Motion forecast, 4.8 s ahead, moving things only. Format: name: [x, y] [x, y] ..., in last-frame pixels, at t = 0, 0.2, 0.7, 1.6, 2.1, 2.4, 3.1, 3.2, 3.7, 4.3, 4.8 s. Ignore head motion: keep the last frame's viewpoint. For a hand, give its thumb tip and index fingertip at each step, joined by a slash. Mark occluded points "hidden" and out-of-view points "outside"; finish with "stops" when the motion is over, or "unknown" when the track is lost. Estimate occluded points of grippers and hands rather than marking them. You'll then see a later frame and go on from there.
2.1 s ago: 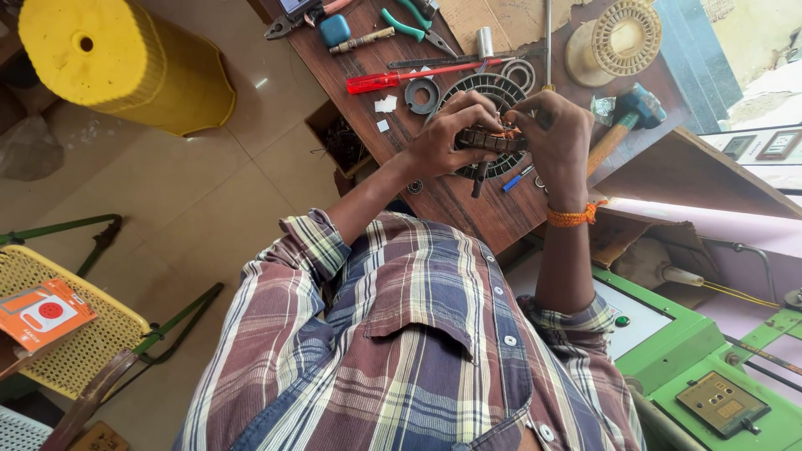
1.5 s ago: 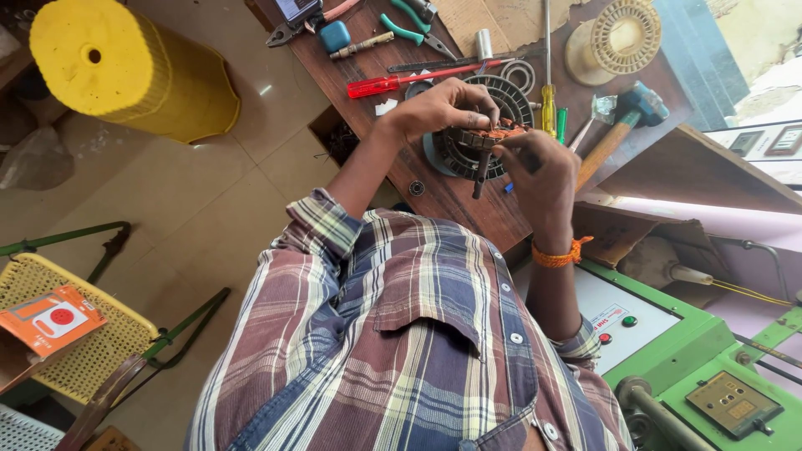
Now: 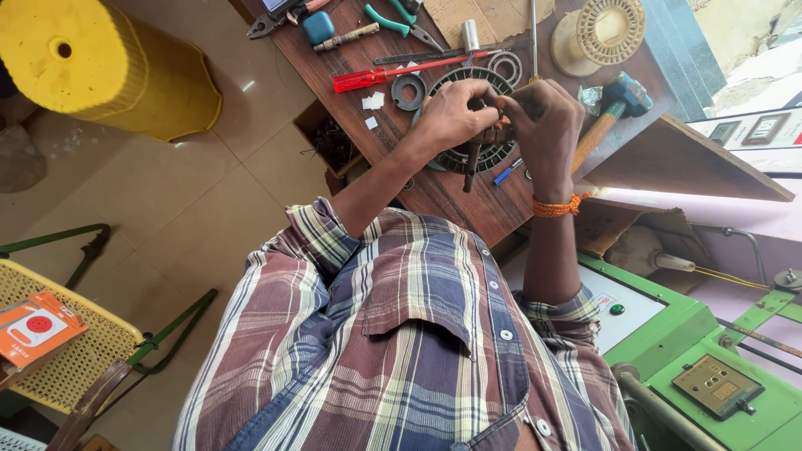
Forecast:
left hand: [494, 113]/[490, 106] [485, 120]/[488, 119] [472, 129]/[481, 129] [490, 152]/[490, 122] [484, 112]/[488, 116] [500, 125]/[503, 107] [473, 129]/[480, 130] [475, 136]/[483, 128] [482, 154]/[495, 125] [492, 152]/[496, 119] [481, 123]/[484, 125]
right hand: [501, 98]/[514, 99] [508, 126]/[518, 123] [470, 164]/[468, 155] [501, 112]/[504, 111] [508, 109]/[522, 112] [513, 102]/[524, 105] [466, 172]/[466, 169] [471, 180]/[467, 175] [510, 168]/[515, 166] [505, 103]/[512, 103] [495, 124]/[509, 124]

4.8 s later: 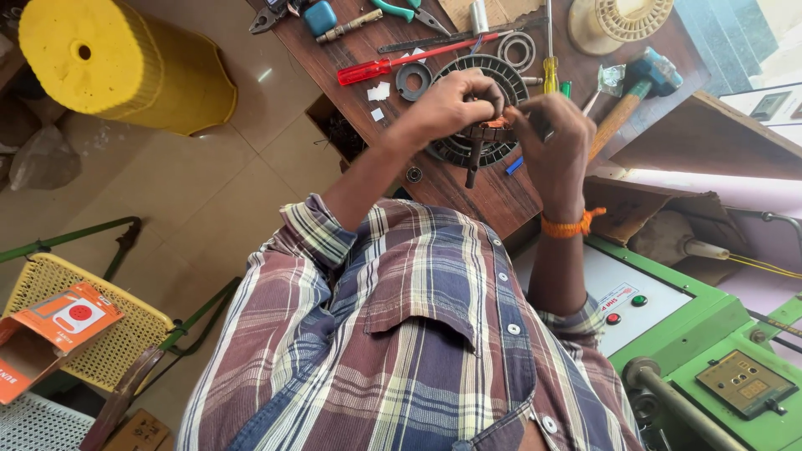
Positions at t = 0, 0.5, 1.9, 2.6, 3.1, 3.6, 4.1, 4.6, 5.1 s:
left hand: [492, 110]/[495, 111] [484, 126]/[494, 110] [482, 117]/[490, 115] [500, 148]/[495, 114] [501, 144]/[492, 114] [487, 116]/[490, 113] [478, 122]/[488, 116] [502, 152]/[493, 117] [503, 145]/[492, 113]
right hand: [506, 112]/[521, 111] [485, 163]/[485, 161] [494, 131]/[506, 126] [519, 154]/[522, 153] [508, 97]/[522, 93] [500, 116]/[511, 113] [483, 157]/[481, 153] [526, 160]/[522, 154] [513, 101]/[517, 96]

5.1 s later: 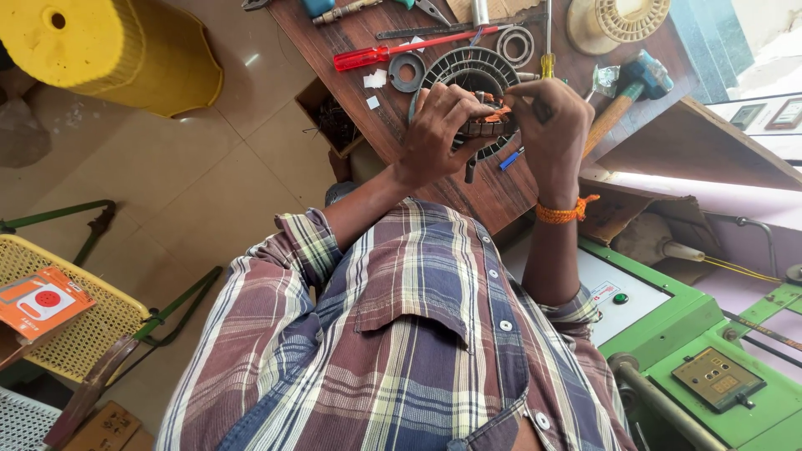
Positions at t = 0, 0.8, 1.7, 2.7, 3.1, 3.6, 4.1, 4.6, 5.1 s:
left hand: [498, 141]/[489, 107] [481, 111]/[490, 111] [478, 114]/[482, 113] [494, 107]/[500, 108] [486, 108]/[493, 109] [479, 109]/[481, 111] [487, 127]/[489, 106] [496, 142]/[491, 110] [501, 127]/[490, 102]
right hand: [510, 96]/[514, 91] [493, 135]/[503, 135] [477, 151]/[485, 149] [491, 138]/[500, 138] [486, 144]/[493, 141] [487, 148]/[494, 146] [489, 161]/[485, 154] [535, 134]/[538, 135] [508, 83]/[520, 82]

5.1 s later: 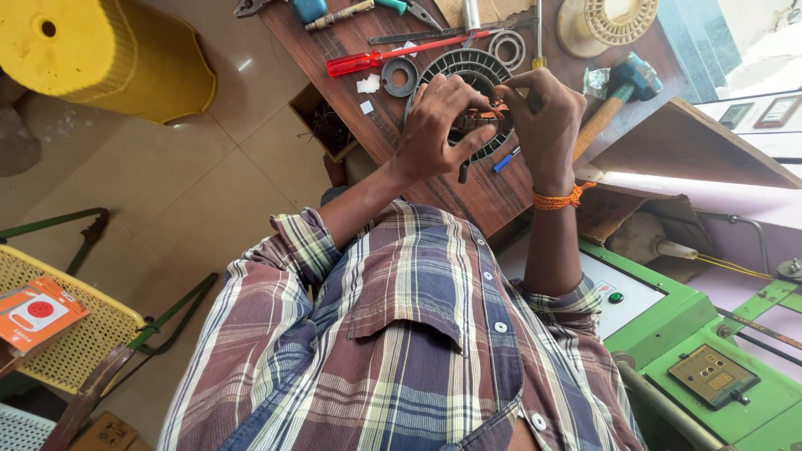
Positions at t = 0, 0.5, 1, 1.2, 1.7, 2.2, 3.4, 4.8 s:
left hand: [495, 130]/[483, 106] [470, 110]/[475, 113] [472, 123]/[478, 110] [485, 146]/[484, 113] [476, 139]/[485, 110] [480, 105]/[479, 102] [480, 144]/[472, 115] [472, 113]/[480, 110]
right hand: [501, 87]/[513, 85] [487, 126]/[499, 123] [471, 160]/[469, 157] [491, 166]/[489, 162] [500, 101]/[508, 101] [491, 97]/[510, 102] [510, 150]/[518, 155] [468, 140]/[473, 134]

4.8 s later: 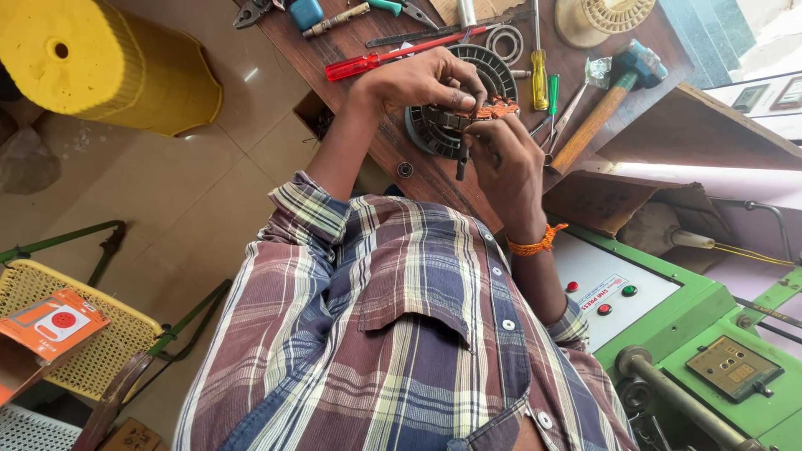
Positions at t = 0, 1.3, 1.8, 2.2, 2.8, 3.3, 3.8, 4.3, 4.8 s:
left hand: [472, 110]/[480, 106] [488, 136]/[484, 105] [489, 96]/[491, 86] [465, 103]/[471, 107] [493, 140]/[484, 106] [491, 133]/[485, 102] [498, 96]/[490, 90] [470, 108]/[477, 109] [486, 144]/[479, 100]
right hand: [468, 137]/[473, 131] [501, 83]/[507, 80] [494, 79]/[508, 80] [483, 131]/[489, 124] [496, 161]/[495, 157] [507, 96]/[513, 94] [500, 79]/[514, 78] [476, 132]/[487, 130] [486, 166]/[480, 163]

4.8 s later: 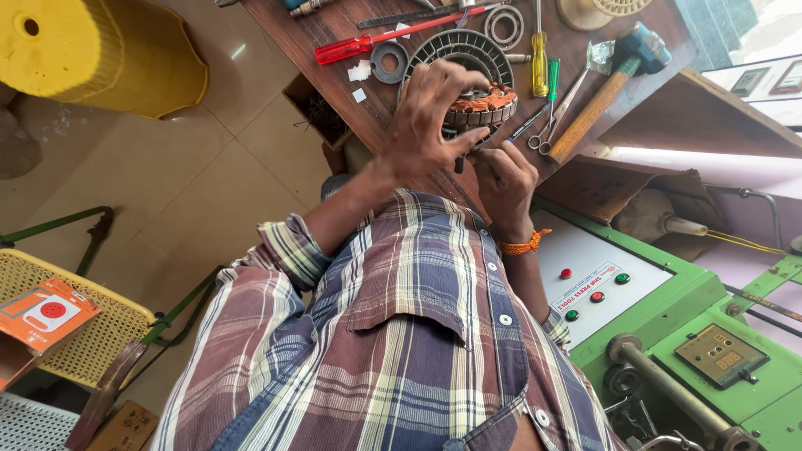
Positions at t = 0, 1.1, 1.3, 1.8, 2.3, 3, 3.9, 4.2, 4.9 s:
left hand: [483, 132]/[477, 87] [489, 77]/[489, 64] [473, 85]/[481, 86] [470, 92]/[476, 85] [484, 123]/[477, 93] [501, 87]/[492, 70] [486, 127]/[488, 88] [483, 122]/[486, 91] [490, 86]/[492, 80]
right hand: [482, 155]/[476, 151] [501, 57]/[518, 63] [487, 96]/[501, 93] [470, 128]/[472, 126] [513, 122]/[515, 119] [500, 63]/[513, 65] [488, 148]/[488, 146] [512, 111]/[524, 112] [495, 80]/[511, 81]

